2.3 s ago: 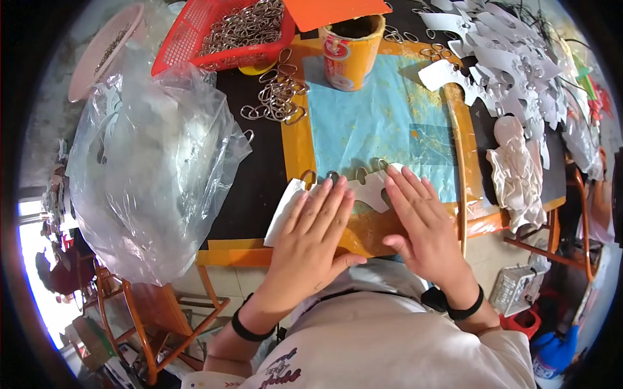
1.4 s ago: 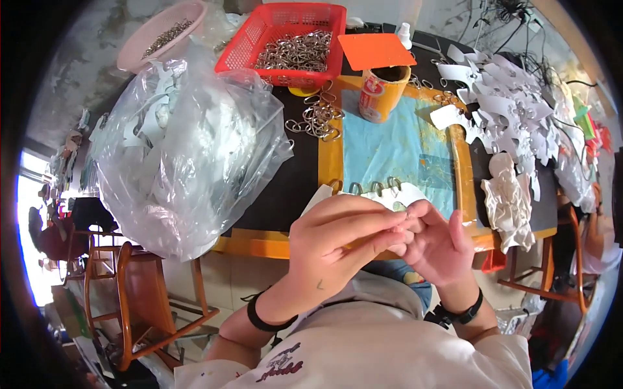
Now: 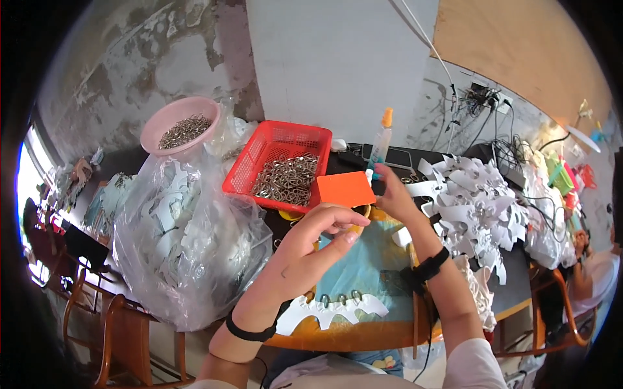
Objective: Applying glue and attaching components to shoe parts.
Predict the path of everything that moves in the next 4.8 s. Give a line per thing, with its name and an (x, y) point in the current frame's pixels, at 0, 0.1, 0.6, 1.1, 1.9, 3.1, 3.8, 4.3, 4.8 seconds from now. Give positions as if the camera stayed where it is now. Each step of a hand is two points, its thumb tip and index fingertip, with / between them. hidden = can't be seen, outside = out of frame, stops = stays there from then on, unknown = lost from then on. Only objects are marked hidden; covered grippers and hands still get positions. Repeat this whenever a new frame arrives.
small white spray bottle: (370, 177) (369, 177) (369, 179) (357, 195) (364, 199) (362, 221) (372, 195) (392, 164) (375, 185)
left hand: (351, 239)/(362, 225) (353, 235)/(364, 223) (387, 200)/(369, 143) (373, 208)/(358, 148) (374, 212)/(389, 172) (375, 219)/(349, 153) (348, 173)/(361, 171) (330, 166)/(336, 187) (348, 171)/(353, 161)
right hand: (367, 192)/(381, 165) (359, 195)/(367, 171) (359, 205)/(374, 179) (424, 166)/(416, 164) (396, 177)/(391, 175) (374, 218)/(365, 166) (358, 207)/(366, 162) (382, 181)/(398, 143) (367, 196)/(371, 174)

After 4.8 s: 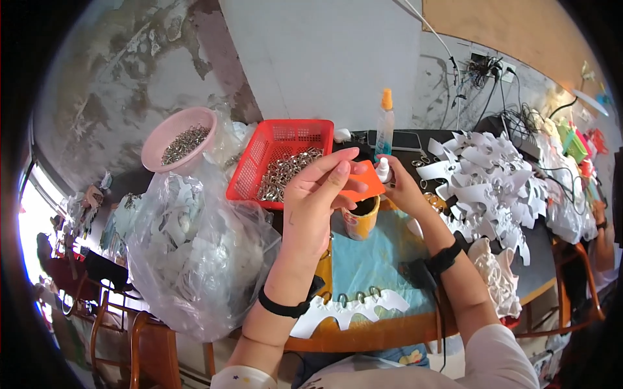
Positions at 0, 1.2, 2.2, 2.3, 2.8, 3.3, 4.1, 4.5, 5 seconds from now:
small white spray bottle: (384, 172) (370, 164) stops
left hand: (345, 164)/(350, 151) (358, 197)/(358, 191) (366, 187)/(360, 180) (368, 185)/(361, 178) (371, 187)/(364, 181) (358, 182)/(355, 171) (363, 187)/(355, 180) (362, 191)/(353, 185) (366, 190)/(356, 188)
right hand: (377, 185)/(378, 162) (391, 192)/(392, 174) (389, 189)/(395, 169) (391, 189)/(395, 168) (406, 171)/(377, 158) (395, 182)/(371, 173) (387, 190)/(376, 178) (384, 193)/(370, 180) (392, 182)/(367, 175)

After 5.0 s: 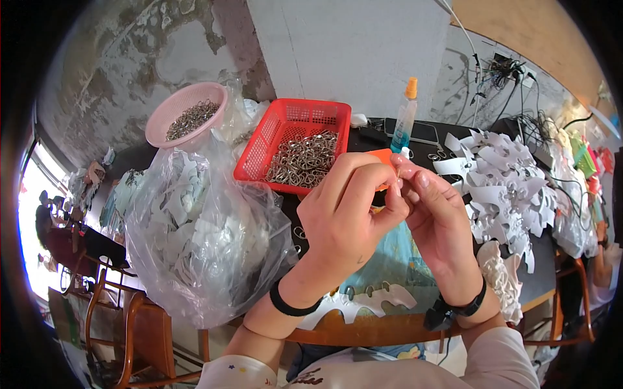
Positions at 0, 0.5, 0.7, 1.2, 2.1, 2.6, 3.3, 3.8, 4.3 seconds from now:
left hand: (394, 183)/(386, 179) (400, 183)/(392, 172) (403, 182)/(389, 171) (382, 181)/(372, 183) (382, 172)/(381, 171) (342, 183)/(349, 210) (419, 218)/(422, 196) (416, 215)/(419, 205) (416, 207)/(415, 200)
right hand: (423, 177)/(395, 166) (428, 183)/(399, 170) (424, 190)/(402, 174) (419, 203)/(381, 184) (459, 201)/(394, 172) (460, 178)/(388, 156) (434, 204)/(425, 193) (424, 208)/(428, 198) (424, 208)/(442, 195)

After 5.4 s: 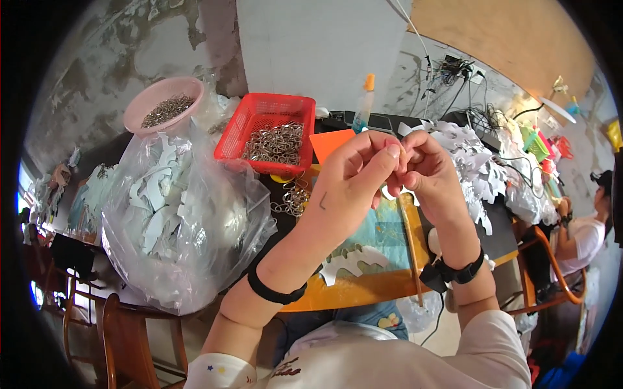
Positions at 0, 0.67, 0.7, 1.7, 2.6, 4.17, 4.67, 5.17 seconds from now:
left hand: (395, 152)/(400, 157) (362, 304)/(362, 299) (361, 307)/(361, 302) (343, 270)/(348, 266) (341, 278)/(337, 269) (355, 301)/(350, 300) (367, 334)/(363, 331) (370, 337)/(368, 335)
right hand: (410, 176)/(404, 155) (370, 297)/(374, 289) (368, 300)/(371, 292) (369, 272)/(369, 269) (354, 277)/(355, 261) (367, 309)/(367, 297) (386, 325)/(386, 316) (383, 337)/(387, 328)

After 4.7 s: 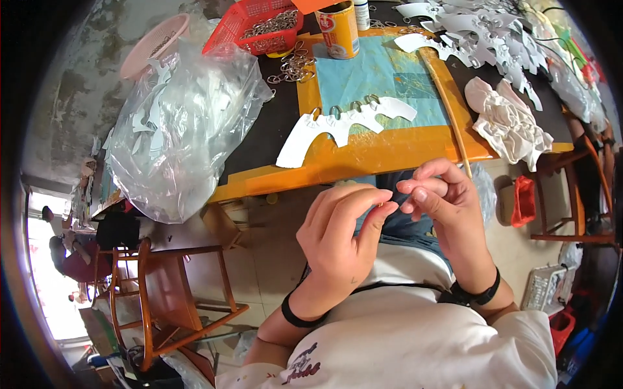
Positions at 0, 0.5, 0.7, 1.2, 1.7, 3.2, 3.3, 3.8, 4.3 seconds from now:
left hand: (391, 205)/(380, 195) (397, 213)/(392, 207) (400, 210)/(393, 203) (387, 203)/(381, 197) (376, 195)/(367, 186) (357, 153)/(347, 139) (361, 152)/(353, 139) (357, 140)/(347, 130) (341, 137)/(332, 127)
right hand: (418, 191)/(417, 177) (416, 214)/(420, 198) (417, 214)/(421, 199) (412, 197)/(411, 182) (402, 191)/(401, 175) (393, 144)/(394, 134) (392, 144)/(394, 134) (382, 150)/(389, 135) (391, 134)/(390, 128)

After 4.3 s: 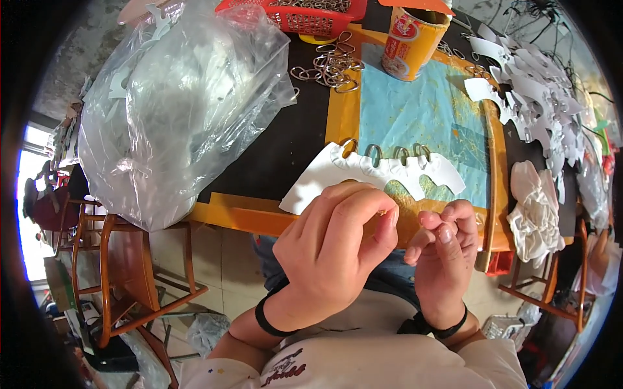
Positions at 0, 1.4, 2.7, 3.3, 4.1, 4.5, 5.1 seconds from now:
left hand: (383, 211)/(381, 201) (390, 226)/(396, 214) (398, 225)/(402, 223) (402, 227)/(409, 216) (406, 228)/(403, 219) (417, 239)/(427, 222) (416, 265)/(425, 245)
right hand: (444, 228)/(443, 215) (459, 227)/(453, 212) (421, 230)/(423, 217) (428, 238)/(421, 217) (419, 244)/(420, 227) (438, 227)/(436, 206) (430, 249)/(444, 232)

